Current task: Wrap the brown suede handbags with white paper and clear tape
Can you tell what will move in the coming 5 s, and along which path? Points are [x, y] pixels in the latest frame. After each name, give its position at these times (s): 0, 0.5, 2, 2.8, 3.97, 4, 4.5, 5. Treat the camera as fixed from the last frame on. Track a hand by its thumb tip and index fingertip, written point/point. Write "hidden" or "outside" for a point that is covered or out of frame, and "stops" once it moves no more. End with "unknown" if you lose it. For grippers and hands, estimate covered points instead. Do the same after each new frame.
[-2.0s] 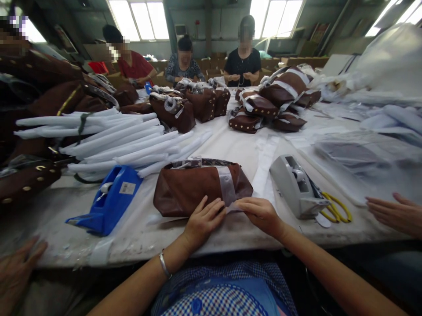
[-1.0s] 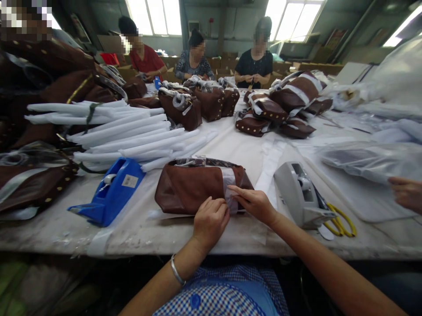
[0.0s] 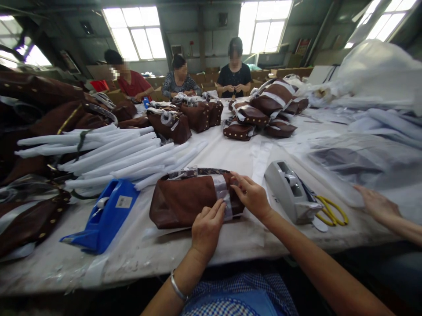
white paper strip: [222, 195] [224, 195] [222, 195] [220, 192] [221, 197] [222, 197] [221, 194] [216, 180]
left hand: [221, 214]/[226, 203] [223, 213]/[228, 199] [220, 212]/[219, 195] [219, 212]/[217, 195] [219, 214]/[222, 202] [219, 215]/[223, 204] [168, 231]/[179, 217] [180, 229]/[183, 217]
right hand: [236, 187]/[233, 172] [312, 195]/[309, 196] [290, 221]/[280, 222] [222, 198]/[227, 196] [215, 195]/[210, 178] [216, 194]/[210, 178] [224, 218]/[219, 217] [212, 221]/[217, 215]

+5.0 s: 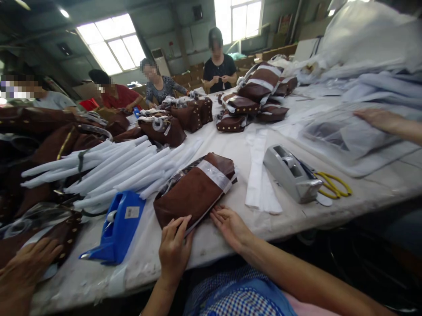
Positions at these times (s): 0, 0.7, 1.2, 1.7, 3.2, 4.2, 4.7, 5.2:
brown suede handbag: [194, 190] [195, 193] [188, 185] [186, 185] [203, 172] [229, 197] [226, 195] [226, 195]
white paper strip: [215, 175] [215, 174] [201, 160] [200, 159] [222, 151] [253, 193] [249, 192] [248, 188]
white paper strip: hidden hidden hidden [257, 170] [254, 175] [197, 179] [197, 179] [198, 187]
left hand: [188, 228]/[189, 216] [191, 231]/[188, 213] [174, 220]/[169, 205] [175, 217]/[168, 203] [181, 215]/[183, 204] [212, 230]/[222, 222] [211, 223]/[218, 216] [212, 224]/[219, 216]
right hand: [217, 214]/[221, 208] [203, 223]/[200, 208] [249, 189]/[250, 178] [255, 178]/[250, 177] [209, 203]/[203, 197] [207, 180]/[199, 186] [203, 178]/[203, 183] unknown

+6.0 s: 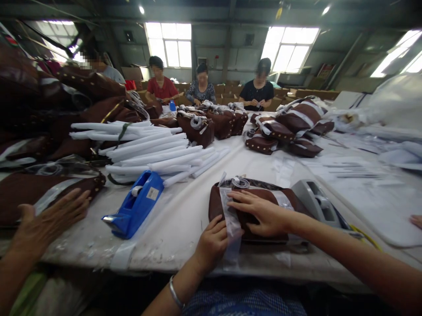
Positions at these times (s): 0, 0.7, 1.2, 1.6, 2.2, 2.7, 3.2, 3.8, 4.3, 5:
brown suede handbag: [256, 211] [265, 214] [267, 216] [269, 214] [264, 217] stops
white paper strip: [285, 203] [293, 219] [292, 220] [293, 218] [290, 213] [290, 217] stops
white paper strip: [231, 215] [229, 224] [228, 218] [220, 207] [231, 198] [234, 212] [232, 209] [231, 212] [233, 209] [233, 217]
left hand: [234, 238]/[245, 232] [232, 244]/[244, 232] [228, 241]/[243, 233] [227, 240]/[242, 233] [227, 239]/[241, 233] [228, 238]/[239, 232] [225, 237]/[233, 224] [227, 240]/[240, 232] [227, 242]/[237, 235] [227, 241]/[236, 236]
right hand: [249, 221]/[227, 204] [235, 278]/[231, 258] [240, 282]/[238, 284] [255, 271]/[247, 263] [237, 195]/[227, 189] [244, 226]/[230, 221] [241, 237]/[230, 233] [231, 213]/[229, 195] [245, 246]/[238, 231] [247, 287]/[239, 273]

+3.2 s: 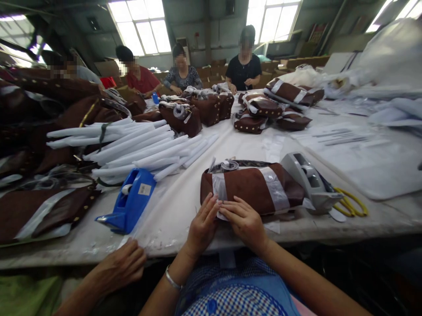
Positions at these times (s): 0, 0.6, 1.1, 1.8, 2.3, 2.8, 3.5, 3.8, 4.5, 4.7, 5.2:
left hand: [216, 217]/[221, 204] [219, 219]/[230, 210] [219, 221]/[227, 213] [218, 220]/[226, 214] [219, 221]/[228, 213] [218, 220]/[228, 210] [217, 225]/[228, 217] [218, 225]/[227, 217] [216, 227]/[224, 219] stops
right hand: [229, 215]/[218, 212] [221, 195]/[216, 178] [234, 222]/[226, 209] [238, 255]/[231, 245] [237, 257]/[228, 255] [240, 263]/[231, 260] [246, 252]/[235, 249] [237, 239]/[228, 238] [233, 220]/[227, 221] [230, 214]/[227, 216] [226, 209]/[229, 211]

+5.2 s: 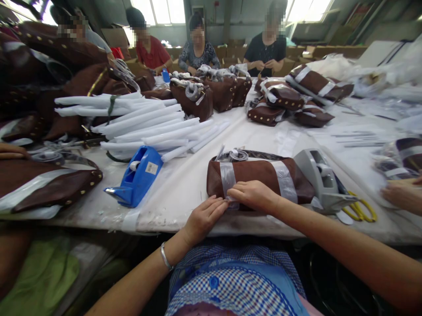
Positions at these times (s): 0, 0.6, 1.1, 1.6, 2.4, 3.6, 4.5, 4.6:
left hand: [220, 212]/[230, 203] [221, 211]/[227, 204] [221, 212]/[234, 203] [220, 209]/[231, 194] [222, 208]/[231, 193] [219, 209]/[222, 187] stops
right hand: [232, 197]/[235, 199] [226, 191]/[227, 183] [225, 182]/[224, 172] [286, 171]/[286, 160] [374, 184]/[371, 184] [299, 218]/[294, 215] [227, 181]/[225, 169] [226, 178]/[225, 164]

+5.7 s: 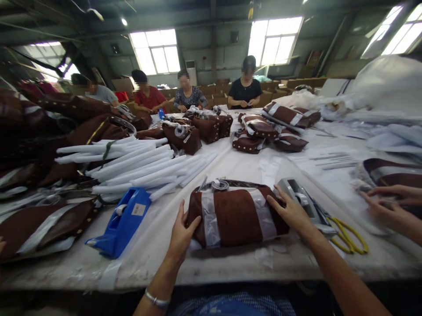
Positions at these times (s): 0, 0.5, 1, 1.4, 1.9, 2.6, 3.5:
brown suede handbag: [236, 215] [219, 204] [219, 230] [220, 226] [220, 226] [220, 233] [219, 230]
white paper strip: [263, 213] [248, 201] [246, 230] [237, 208] [236, 209] [244, 231] [242, 226]
white paper strip: [210, 219] [188, 211] [184, 236] [186, 214] [187, 216] [187, 239] [185, 234]
left hand: [199, 215]/[181, 202] [189, 219]/[176, 197] [175, 209]/[174, 203] [211, 222]/[210, 202] [216, 230]/[215, 210] [225, 204]/[226, 203] [227, 202]/[231, 204]
right hand: [269, 198]/[275, 188] [255, 204]/[261, 181] [250, 201]/[256, 189] [219, 229]/[217, 204] [217, 237]/[218, 210] [241, 199]/[238, 201] [242, 205]/[242, 208]

